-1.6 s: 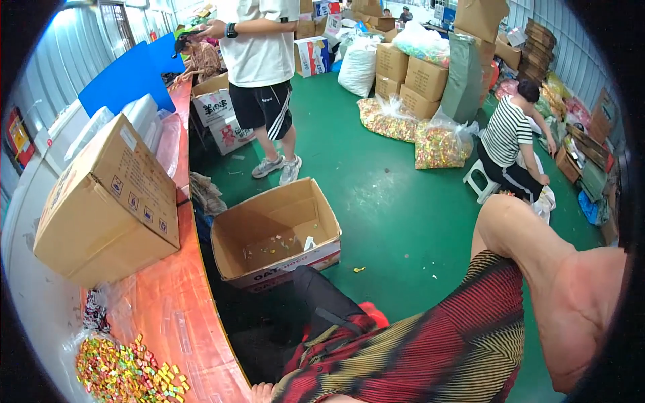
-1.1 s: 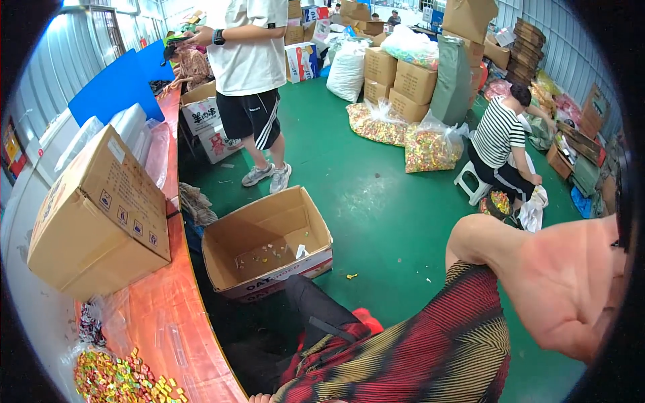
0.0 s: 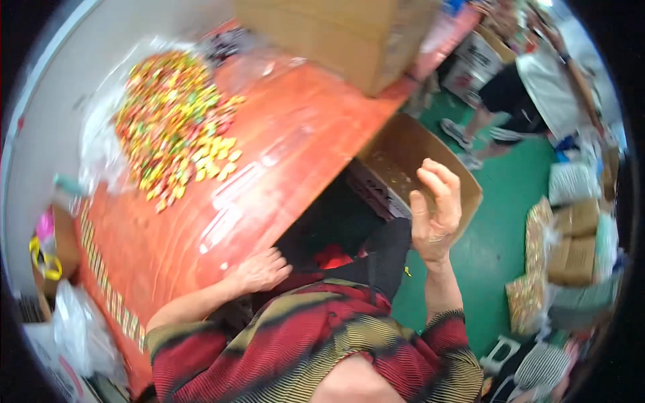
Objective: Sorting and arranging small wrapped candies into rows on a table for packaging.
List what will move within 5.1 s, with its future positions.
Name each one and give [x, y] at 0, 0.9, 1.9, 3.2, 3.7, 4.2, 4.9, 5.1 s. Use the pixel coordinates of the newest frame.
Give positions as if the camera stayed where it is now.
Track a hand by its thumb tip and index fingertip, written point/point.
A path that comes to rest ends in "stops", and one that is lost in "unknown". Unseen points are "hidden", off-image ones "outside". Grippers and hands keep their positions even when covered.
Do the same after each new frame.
left hand: [285, 278]/[286, 271] [241, 266]/[231, 251] [231, 261]/[222, 254] [182, 211]/[166, 198] [193, 232]/[180, 220] [191, 237]/[184, 230] [203, 234]/[190, 221] [203, 233]/[193, 222]
right hand: [418, 195]/[423, 175] [260, 212]/[255, 204] [248, 223]/[253, 217] [189, 199]/[176, 194] [194, 204]/[185, 203] [196, 201]/[190, 199] [214, 178]/[215, 172] [218, 180]/[216, 173]

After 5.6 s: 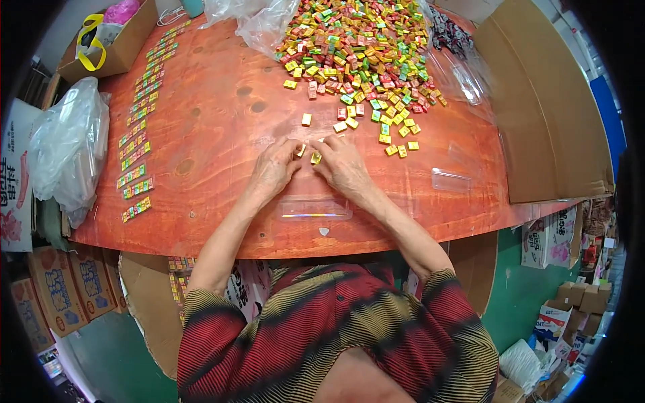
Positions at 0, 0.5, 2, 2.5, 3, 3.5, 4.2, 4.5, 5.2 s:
yellow wrapped candy: [300, 150] [300, 156] [314, 160] [319, 161] [320, 160] [311, 162] [312, 161] [311, 160] [312, 167]
yellow wrapped candy: [315, 158] [316, 158] [323, 158] [332, 159] [332, 159] [332, 159] [332, 159] [332, 159] [330, 171]
pink wrapped candy: [331, 151] [333, 151] [334, 157] [339, 162] [339, 162] [339, 162] [341, 162] [342, 162] hidden
green wrapped candy: [376, 115] [376, 115] [376, 115] [376, 115] [376, 115] [376, 115] [321, 159] [321, 160] [321, 169]
left hand: [299, 164]/[300, 150] [298, 165]/[299, 149] [319, 173]/[319, 151] [324, 174]/[323, 155] [324, 172]/[323, 153] [317, 176]/[317, 151] [316, 173]/[317, 152] [319, 175]/[320, 150] [316, 181]/[317, 158]
right hand: [322, 164]/[318, 144] [345, 153]/[350, 143] [338, 162]/[339, 150] [354, 159]/[355, 149] [359, 137]/[362, 130] [352, 169]/[354, 148] [328, 167]/[325, 154] [350, 173]/[346, 147] [337, 182]/[335, 167]

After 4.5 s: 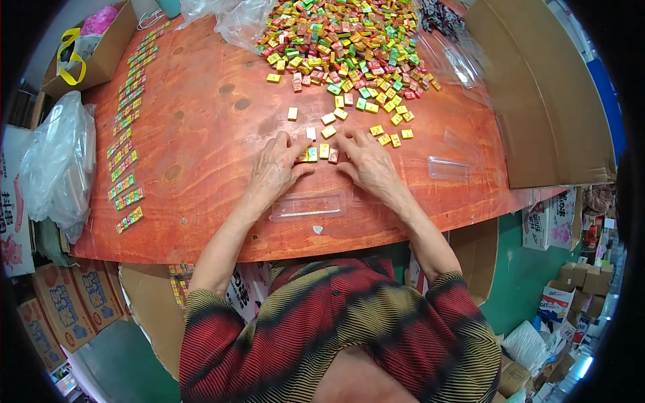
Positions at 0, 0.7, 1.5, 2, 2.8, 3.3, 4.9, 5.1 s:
clear plastic tray: [307, 208] [307, 208] [307, 208] [310, 205] [300, 204] [261, 197] [267, 198] [267, 198]
clear plastic tray: [384, 198] [384, 198] [384, 198] [384, 198] [378, 193] [369, 200] stops
clear plastic tray: [448, 168] [448, 168] [448, 168] [448, 168] [448, 168] [448, 168] [396, 178] [399, 175]
yellow wrapped candy: [302, 155] [304, 162] [300, 203] [298, 205] hidden hidden hidden hidden
yellow wrapped candy: [324, 151] [321, 166] [318, 203] [315, 205] hidden hidden hidden hidden
pink wrapped candy: [334, 155] hidden hidden [323, 204] hidden hidden hidden hidden
green wrapped candy: [312, 154] [313, 163] [310, 202] [305, 204] hidden hidden hidden hidden
yellow wrapped candy: hidden hidden hidden hidden [331, 203] [289, 191] [294, 194] [294, 194]
left hand: [311, 170]/[311, 144] [308, 176]/[308, 152] [304, 216]/[301, 193] [298, 221]/[294, 197] [328, 221]/[327, 189] [286, 204]/[280, 177] [327, 201]/[326, 175] [324, 200]/[325, 174]
right hand: [343, 165]/[338, 140] [330, 176]/[327, 160] [329, 212]/[323, 194] [333, 212]/[330, 196] [383, 207]/[384, 191] [413, 189]/[415, 174] [384, 181]/[395, 170] [387, 185]/[398, 183]

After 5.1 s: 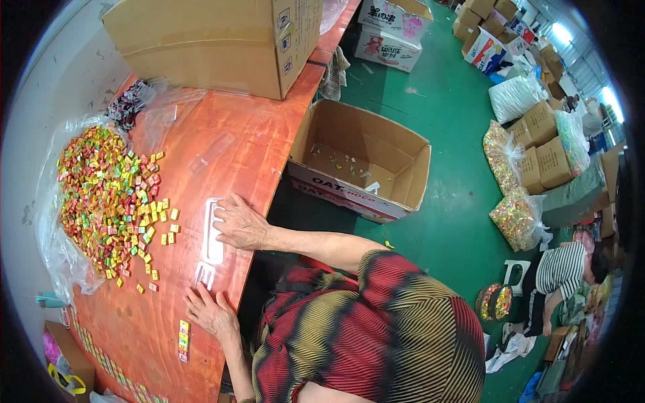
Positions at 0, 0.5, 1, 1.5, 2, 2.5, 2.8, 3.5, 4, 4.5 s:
clear plastic tray: [183, 341] [183, 341] [183, 341] [183, 341] [183, 341] [183, 341] [184, 343] [193, 350] stops
clear plastic tray: [204, 281] [204, 281] [204, 281] [204, 281] [204, 281] [198, 307] [198, 300] [199, 296] stops
left hand: [219, 295]/[199, 285] [216, 295]/[199, 286] [217, 296]/[200, 287] [217, 294]/[195, 287] [219, 298]/[194, 291] [209, 323]/[185, 317] [204, 328]/[183, 320] [234, 295]/[205, 286] [210, 314]/[182, 311] [188, 330]/[170, 327]
right hand: [222, 242]/[225, 231] [223, 251]/[212, 239] [220, 261]/[207, 248] [223, 268]/[203, 251] [229, 268]/[212, 253] [225, 288]/[208, 283] [222, 291]/[206, 288] [232, 154]/[222, 151] [192, 220]/[180, 221] [157, 239]/[155, 238]

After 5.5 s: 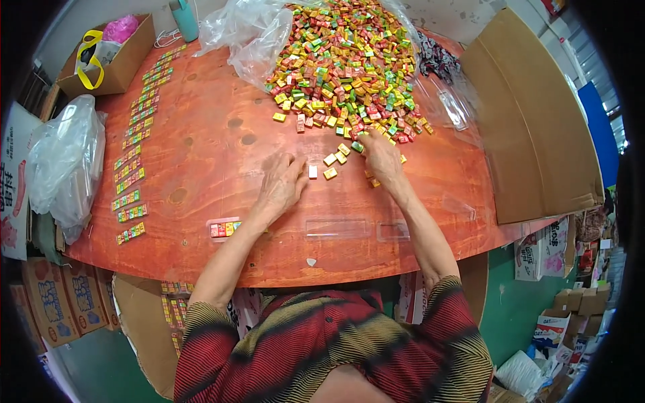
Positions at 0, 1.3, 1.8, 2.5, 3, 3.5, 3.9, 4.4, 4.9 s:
pink wrapped candy: [312, 171] hidden hidden [311, 179] [305, 179] [303, 175] [303, 174] [291, 176] [292, 176]
left hand: [305, 179]/[305, 161] [313, 186]/[315, 169] [326, 191]/[329, 173] [311, 189]/[312, 173] [305, 189]/[306, 174] [303, 186]/[303, 170] [304, 186]/[303, 170] [291, 186]/[293, 168] [289, 184]/[293, 166]
right hand: [365, 151]/[357, 140] [327, 178]/[335, 172] [353, 159]/[355, 153] [352, 176]/[354, 170] [337, 137]/[337, 135] [358, 124]/[360, 124] [336, 139]/[339, 134] [324, 168]/[329, 156] [320, 187]/[320, 164]

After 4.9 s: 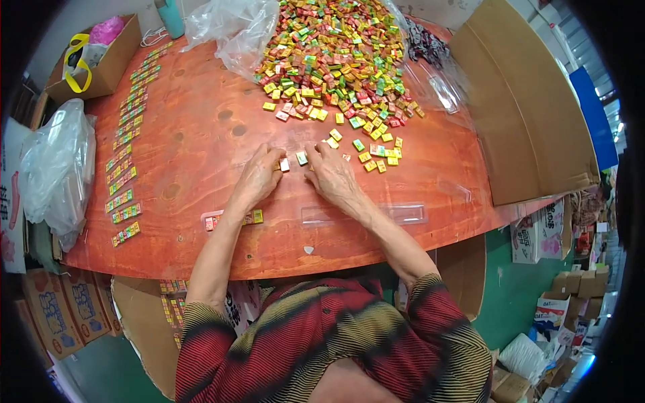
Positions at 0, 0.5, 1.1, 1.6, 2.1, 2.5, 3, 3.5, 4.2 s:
pink wrapped candy: [284, 164] [301, 162] hidden hidden hidden hidden hidden hidden hidden
green wrapped candy: [301, 158] [301, 158] [305, 161] [307, 162] [312, 166] [320, 165] [321, 166] [315, 164] [313, 163]
left hand: [281, 173]/[285, 154] [304, 177]/[304, 153] [282, 171]/[282, 157] [293, 178]/[291, 154] [314, 179]/[314, 157] [317, 178]/[321, 156] [318, 178]/[322, 159] [307, 173]/[313, 155] [303, 171]/[311, 154]
right hand: [313, 175]/[312, 151] [346, 167]/[350, 156] [298, 172]/[296, 155] [312, 172]/[311, 155] [315, 176]/[315, 156] [324, 172]/[323, 159] [344, 145]/[344, 131] [328, 152]/[328, 150] [320, 171]/[324, 158]

